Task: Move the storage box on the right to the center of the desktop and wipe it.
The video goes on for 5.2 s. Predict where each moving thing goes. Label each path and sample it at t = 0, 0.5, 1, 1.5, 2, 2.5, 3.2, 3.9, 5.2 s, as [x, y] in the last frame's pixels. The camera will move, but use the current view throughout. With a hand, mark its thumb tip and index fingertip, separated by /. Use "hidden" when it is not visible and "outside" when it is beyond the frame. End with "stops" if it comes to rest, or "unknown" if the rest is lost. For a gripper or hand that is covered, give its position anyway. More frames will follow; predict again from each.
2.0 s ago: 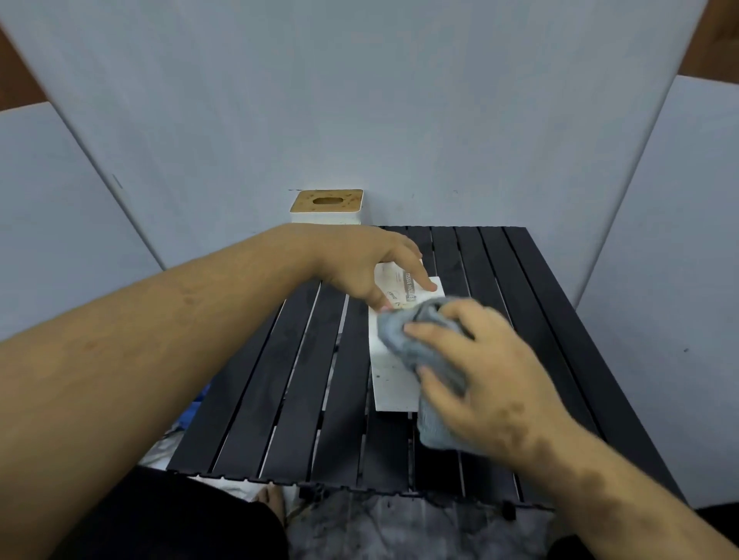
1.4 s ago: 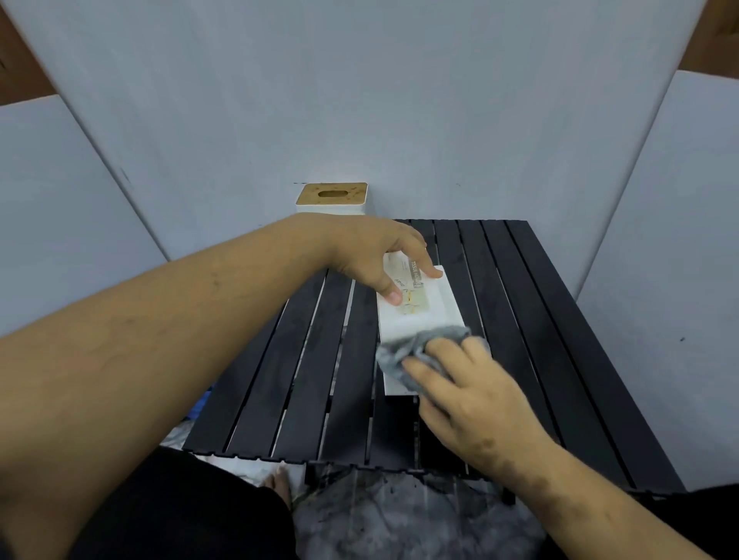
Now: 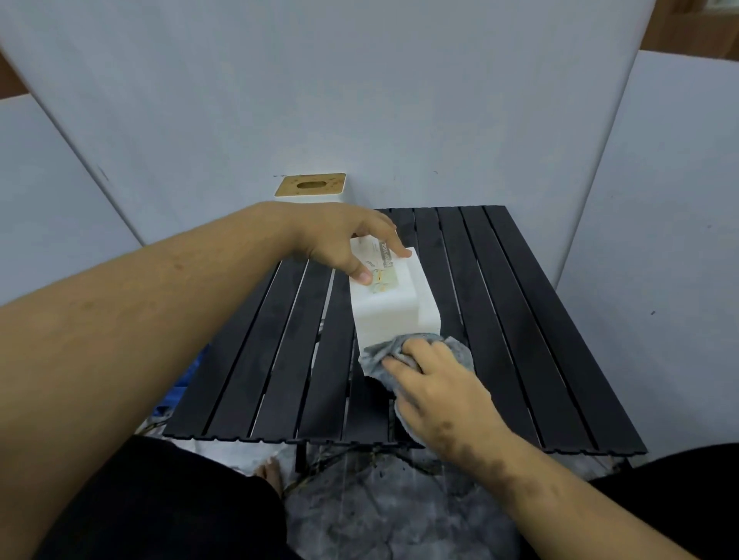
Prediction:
white storage box with bamboo lid: [393, 300] [395, 303] [398, 305] [372, 314] [367, 319] [372, 285] [368, 279] [360, 274] [368, 279]
gray-blue cloth: [413, 364] [425, 351] [475, 354] [462, 369] [458, 367] [438, 339] [428, 319] [410, 297] [393, 256]
left hand: [367, 277]/[405, 253] [370, 278]/[408, 252] [395, 318]/[411, 270] [360, 330]/[387, 272] [365, 327]/[368, 288] [365, 248]/[388, 232] [336, 271]/[375, 215] [340, 259]/[367, 215] [353, 287]/[349, 237]
right hand: [405, 390]/[391, 360] [425, 365]/[409, 335] [467, 335]/[465, 303] [452, 355]/[447, 326] [450, 352]/[446, 319] [426, 327]/[429, 291] [423, 304]/[419, 268] [399, 277]/[393, 247] [369, 245]/[354, 228]

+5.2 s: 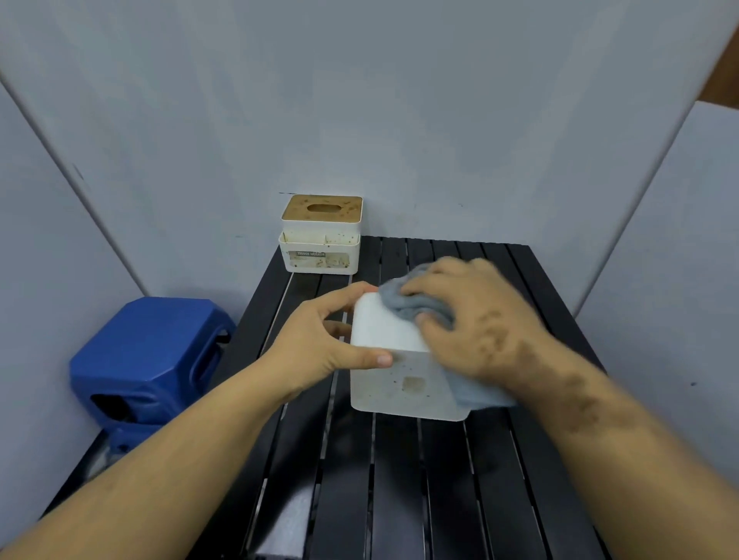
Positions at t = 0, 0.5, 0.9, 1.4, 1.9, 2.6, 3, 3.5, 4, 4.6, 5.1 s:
white storage box with bamboo lid: [410, 353] [410, 355] [409, 357] [417, 351] [425, 356] [433, 362] [434, 362] [406, 383] stops
gray-blue cloth: [445, 329] [445, 331] [447, 330] [488, 331] [511, 339] [524, 370] [531, 368] [478, 351] [419, 338] [406, 330] [438, 364]
left hand: [391, 363]/[387, 295] [397, 368]/[388, 292] [395, 365]/[385, 297] [389, 368]/[385, 302] [396, 372]/[386, 304] [481, 378]/[471, 271] [440, 380]/[435, 270] [369, 419]/[349, 310] [373, 436]/[341, 327] [371, 439]/[339, 335] [372, 441]/[340, 333]
right hand: [416, 313]/[395, 287] [385, 308]/[371, 279] [393, 298]/[383, 270] [472, 307]/[463, 278] [484, 284]/[471, 278] [517, 338]/[512, 302] [505, 341]/[499, 300] [439, 331]/[422, 298] [389, 331]/[370, 301] [344, 337]/[324, 310] [360, 394]/[335, 367]

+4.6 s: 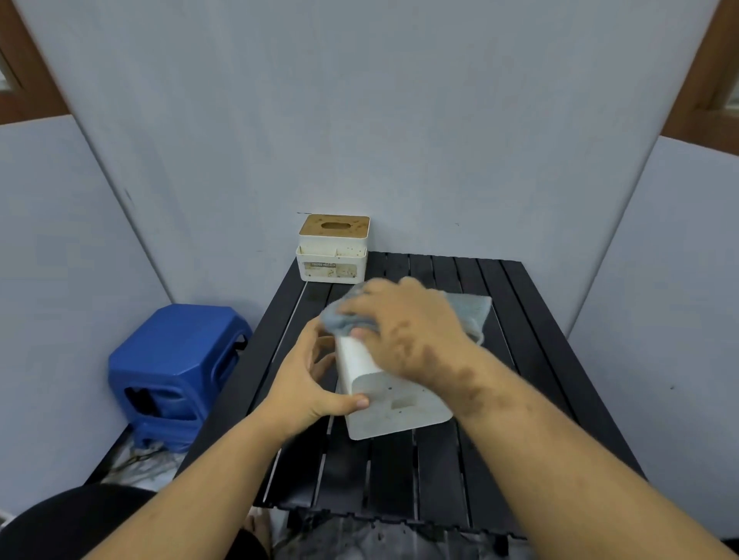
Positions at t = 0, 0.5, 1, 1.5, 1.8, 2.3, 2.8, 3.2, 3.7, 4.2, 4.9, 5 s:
white storage box with bamboo lid: [396, 368] [398, 367] [398, 370] [405, 366] [412, 364] [409, 365] [408, 363] [397, 364] [388, 366] [388, 370] [397, 373] [398, 374]
gray-blue cloth: [398, 316] [421, 339] [417, 320] [480, 353] [487, 360] [496, 372] [433, 320] [439, 320] [427, 318] [453, 333] [475, 363] [471, 393]
left hand: [369, 406]/[346, 324] [370, 409]/[346, 322] [372, 408]/[346, 323] [374, 409]/[351, 320] [415, 379]/[390, 281] [437, 378]/[437, 300] [405, 386]/[393, 296] [384, 396]/[365, 307] [372, 399]/[350, 314] [361, 408]/[337, 327] [370, 413]/[344, 332] [368, 413]/[343, 331]
right hand: [349, 319]/[334, 299] [359, 360]/[341, 341] [390, 324]/[372, 304] [460, 318]/[454, 296] [473, 325]/[468, 299] [480, 335]/[472, 308] [395, 327]/[383, 289] [416, 317]/[409, 291] [408, 319]/[397, 295] [431, 314]/[420, 296] [455, 306]/[435, 306] [459, 330]/[440, 325]

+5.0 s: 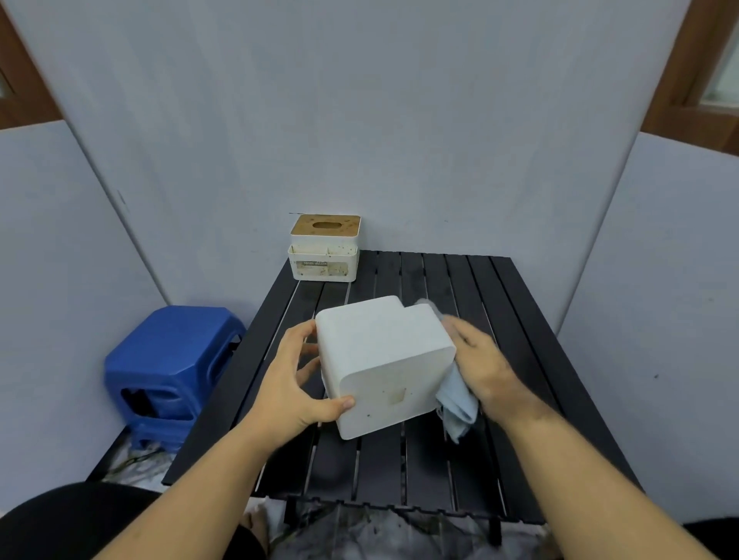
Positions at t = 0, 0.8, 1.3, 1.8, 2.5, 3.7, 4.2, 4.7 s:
white storage box with bamboo lid: [383, 365] [386, 365] [382, 361] [386, 361] [388, 344] [382, 315] [387, 316] [386, 332]
gray-blue cloth: [455, 381] [419, 318] [436, 335] [451, 351] [445, 332] [415, 328] [428, 320] [439, 324]
left hand: [355, 402]/[331, 324] [365, 403]/[337, 327] [384, 392]/[339, 307] [383, 397]/[349, 317] [382, 406]/[353, 279] [401, 386]/[337, 270] [404, 384]/[346, 272] [372, 329]/[352, 281]
right hand: [443, 321]/[424, 317] [398, 323]/[390, 298] [424, 329]/[418, 300] [444, 334]/[442, 302] [430, 310]/[438, 275] [400, 312]/[394, 291] [417, 296]/[410, 276] [431, 309]/[424, 285]

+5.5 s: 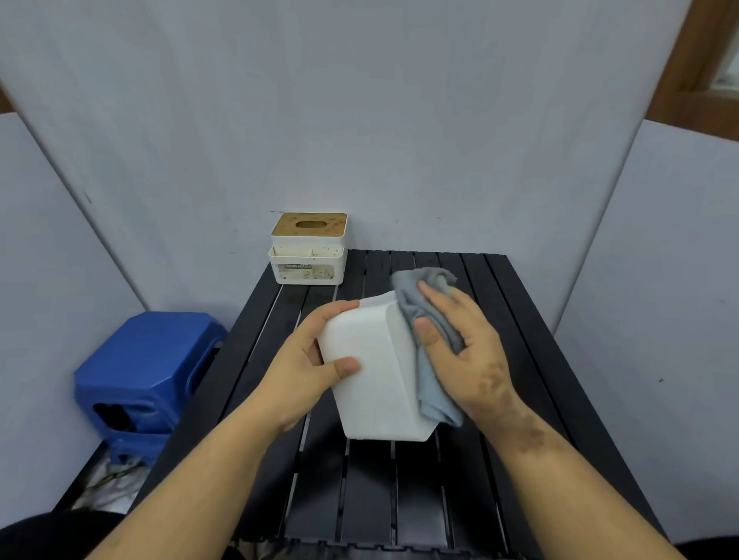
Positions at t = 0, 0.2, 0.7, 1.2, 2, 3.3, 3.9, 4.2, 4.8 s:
white storage box with bamboo lid: [383, 367] [380, 365] [382, 355] [383, 357] [383, 392] [411, 415] [388, 380] [381, 370] [369, 368]
gray-blue cloth: [430, 341] [419, 351] [409, 366] [427, 395] [415, 358] [443, 386] [434, 329] [404, 371] [441, 384]
left hand: [364, 365]/[357, 308] [359, 360]/[352, 305] [347, 353]/[341, 306] [348, 358]/[339, 309] [356, 397]/[335, 328] [402, 430]/[386, 340] [349, 364]/[339, 317] [338, 359]/[333, 319] [330, 365]/[319, 325]
right hand: [416, 319]/[418, 283] [404, 333]/[406, 296] [369, 368]/[362, 330] [409, 394]/[404, 358] [365, 354]/[342, 341] [406, 388]/[378, 372] [432, 300]/[427, 272] [368, 403]/[358, 355] [444, 360]/[446, 325]

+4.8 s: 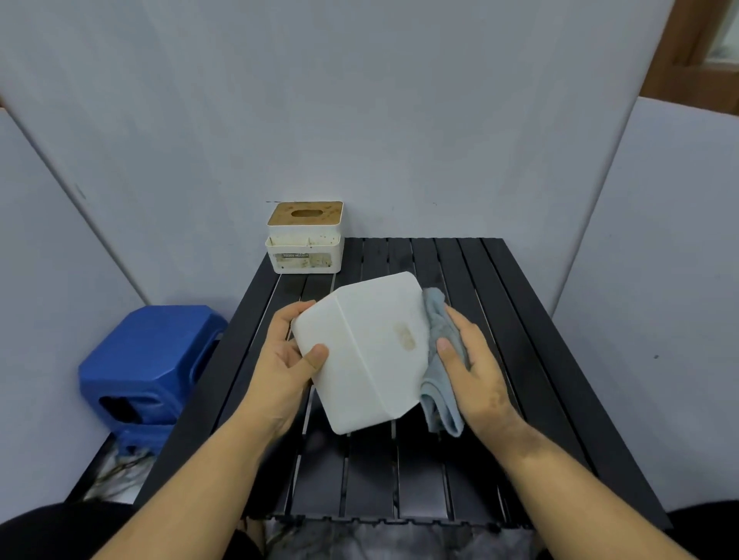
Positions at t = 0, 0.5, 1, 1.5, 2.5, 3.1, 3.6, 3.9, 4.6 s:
white storage box with bamboo lid: [367, 351] [375, 349] [371, 360] [359, 377] [370, 390] [375, 386] [373, 386] [376, 378] [377, 381]
gray-blue cloth: [439, 364] [447, 364] [474, 369] [427, 395] [425, 417] [455, 367] [380, 397] [394, 376] [464, 375]
left hand: [329, 348]/[317, 310] [361, 320]/[334, 281] [379, 368]/[358, 298] [398, 419]/[400, 356] [343, 426]/[328, 316] [352, 423]/[330, 313] [350, 425]/[324, 314] [354, 419]/[320, 313] [371, 419]/[323, 319]
right hand: [441, 341]/[442, 307] [444, 346]/[452, 297] [458, 332]/[433, 295] [431, 353]/[420, 321] [377, 388]/[365, 390] [416, 327]/[401, 285] [342, 393]/[343, 363] [376, 353]/[371, 327] [459, 344]/[457, 330]

